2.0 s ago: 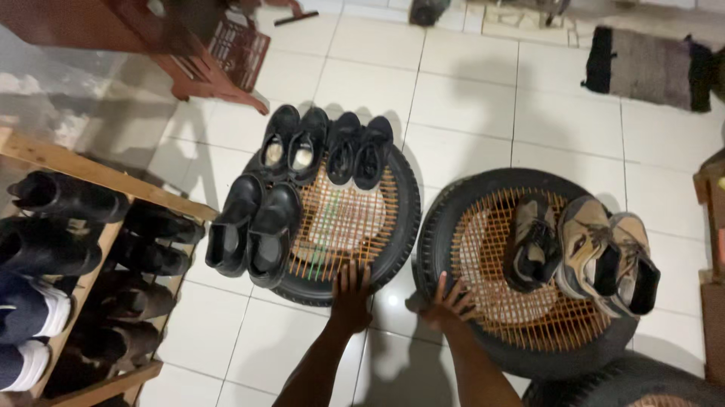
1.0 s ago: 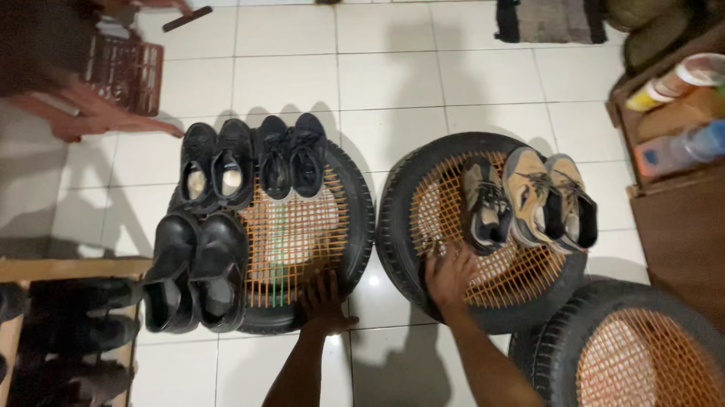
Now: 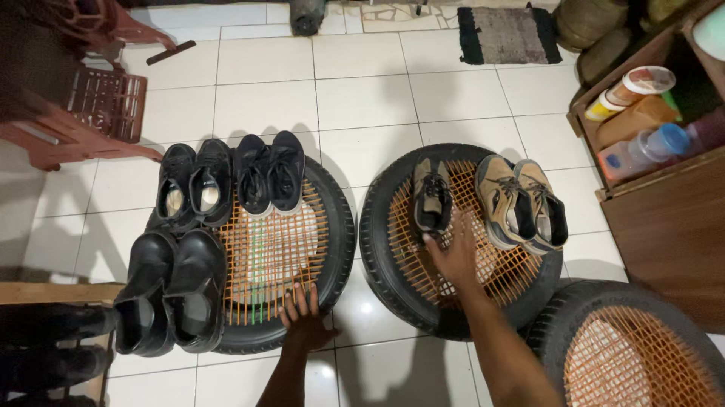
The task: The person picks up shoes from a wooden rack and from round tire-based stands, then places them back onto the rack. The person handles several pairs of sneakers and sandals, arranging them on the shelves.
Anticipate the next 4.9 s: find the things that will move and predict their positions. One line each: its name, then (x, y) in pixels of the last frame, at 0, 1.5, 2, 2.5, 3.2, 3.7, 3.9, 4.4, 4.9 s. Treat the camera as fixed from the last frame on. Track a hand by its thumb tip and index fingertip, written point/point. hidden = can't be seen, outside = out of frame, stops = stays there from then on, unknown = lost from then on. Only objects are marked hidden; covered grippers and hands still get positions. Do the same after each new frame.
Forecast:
tan and black lace-up sneaker: (432, 198) (428, 206) (426, 204) (415, 214) (415, 220) (413, 221) (417, 218) (418, 226) (394, 251)
left hand: (342, 331)/(311, 284) (436, 252)/(427, 238) (428, 254)/(426, 245) (438, 262)/(426, 246) (419, 245)/(405, 240) (413, 240)/(409, 241) (419, 237)/(416, 241) (418, 255)/(416, 257) (398, 300)/(397, 293)
right hand: (428, 240)/(458, 212) (462, 316)/(476, 284) (464, 314)/(476, 285) (466, 319)/(478, 284) (468, 318)/(477, 283) (467, 317)/(477, 285) (467, 316)/(478, 285) (468, 319)/(480, 290) (442, 287)/(429, 268)

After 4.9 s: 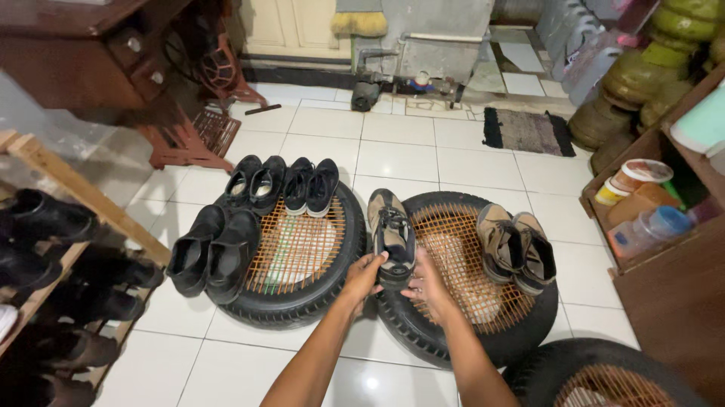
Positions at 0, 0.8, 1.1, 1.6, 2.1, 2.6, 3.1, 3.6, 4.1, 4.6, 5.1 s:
tan and black lace-up sneaker: (392, 235) (388, 250) (390, 254) (390, 249) (374, 252) (345, 253) (233, 205) outside outside outside outside
left hand: (384, 255)/(386, 259) (383, 307)/(385, 276) (382, 308)/(391, 289) (374, 327)/(385, 318) (371, 329)/(365, 307) (344, 298)/(340, 281) (227, 260)/(210, 242) outside outside outside outside
right hand: (425, 260)/(420, 254) (402, 267)/(402, 265) (403, 274)/(403, 267) (399, 289)/(413, 295) (397, 286)/(406, 284) (370, 289)/(378, 288) (281, 253)/(295, 239) (75, 254)/(95, 237) outside outside outside

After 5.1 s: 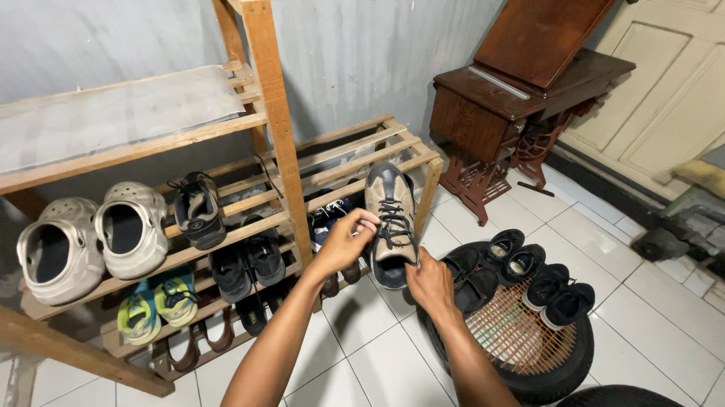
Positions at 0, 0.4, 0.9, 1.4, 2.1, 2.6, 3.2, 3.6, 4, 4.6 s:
tan and black lace-up sneaker: (391, 224) (385, 226) (376, 234) (287, 261) (250, 217) (240, 188) (231, 186) stops
tan and black lace-up sneaker: (199, 210) (199, 210) (199, 210) (199, 210) (199, 210) (189, 195) stops
left hand: (375, 229)/(376, 223) (372, 231)/(371, 226) (363, 289)/(349, 258) (282, 300)/(271, 290) (247, 238)/(240, 240) (204, 230)/(185, 201) stops
right hand: (408, 260)/(414, 255) (403, 263)/(406, 253) (392, 272)/(394, 264) (312, 295)/(318, 291) (262, 268)/(271, 252) (252, 220)/(261, 203) (240, 212)/(249, 189) (242, 212)/(252, 189) (238, 214)/(250, 187) (235, 215)/(250, 187)

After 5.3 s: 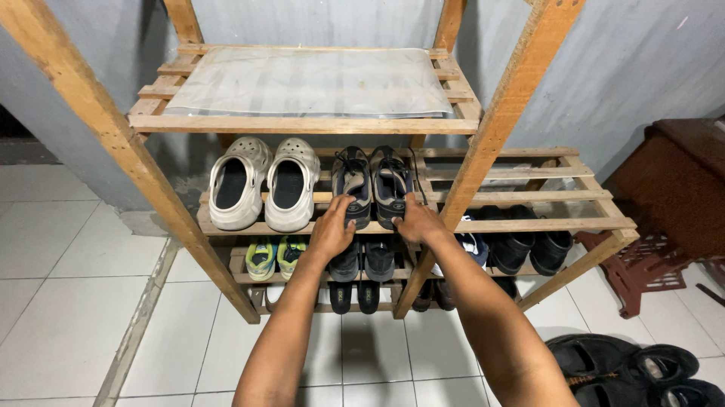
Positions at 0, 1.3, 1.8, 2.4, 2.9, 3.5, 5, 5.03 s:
left hand: (352, 222)/(352, 197) (349, 224)/(349, 198) (352, 210)/(346, 197) (346, 206)/(345, 198) (356, 218)/(354, 197) (341, 222)/(333, 196) (363, 231)/(350, 193) (362, 231)/(350, 193)

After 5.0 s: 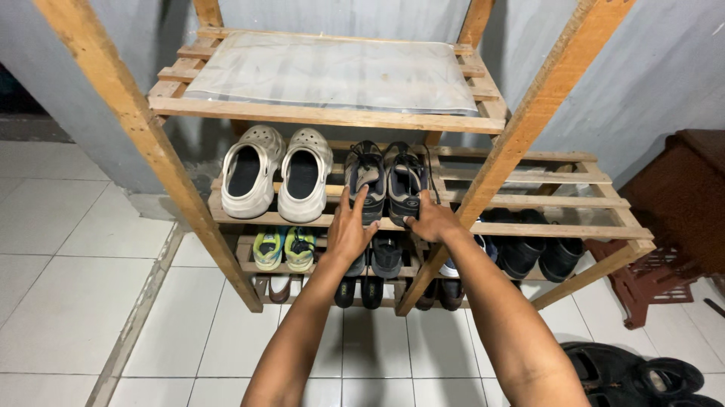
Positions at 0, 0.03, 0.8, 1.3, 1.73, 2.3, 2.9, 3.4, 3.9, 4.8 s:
left hand: (375, 225)/(364, 187) (375, 225)/(364, 186) (362, 223)/(362, 194) (365, 224)/(361, 196) (366, 222)/(360, 196) (366, 220)/(361, 195) (366, 220)/(362, 195) (370, 221)/(364, 195) (400, 218)/(393, 188) (574, 360)/(574, 341)
right hand: (407, 219)/(424, 198) (407, 220)/(424, 199) (412, 226)/(424, 200) (405, 225)/(422, 198) (404, 221)/(420, 202) (406, 218)/(422, 200) (409, 220)/(423, 187) (413, 233)/(423, 191) (466, 255)/(470, 232) (677, 389)/(696, 378)

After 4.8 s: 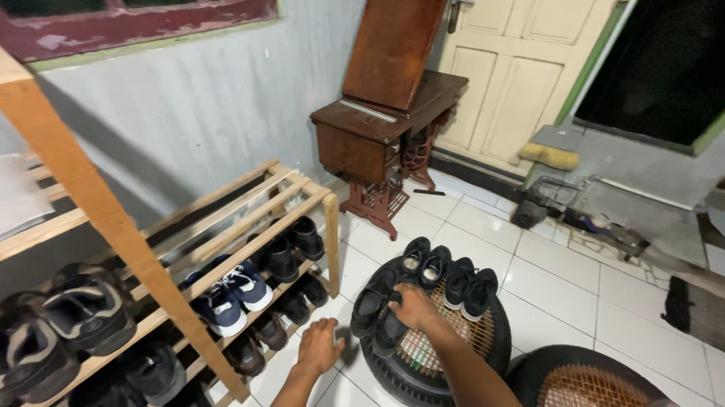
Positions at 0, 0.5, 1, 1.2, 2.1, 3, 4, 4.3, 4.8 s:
left hand: (341, 342)/(334, 326) (360, 364)/(352, 351) (382, 360)/(374, 332) (402, 360)/(395, 330) (430, 376)/(418, 348) (522, 300)/(513, 314) (428, 367)/(419, 357) (303, 359)/(290, 354) (149, 343)/(121, 331)
right hand: (392, 305)/(397, 287) (438, 329)/(446, 311) (450, 337)/(460, 310) (460, 344)/(473, 316) (474, 370)/(488, 345) (480, 388)/(495, 360) (421, 322)/(432, 293) (365, 309)/(368, 286) (229, 311)/(229, 275)

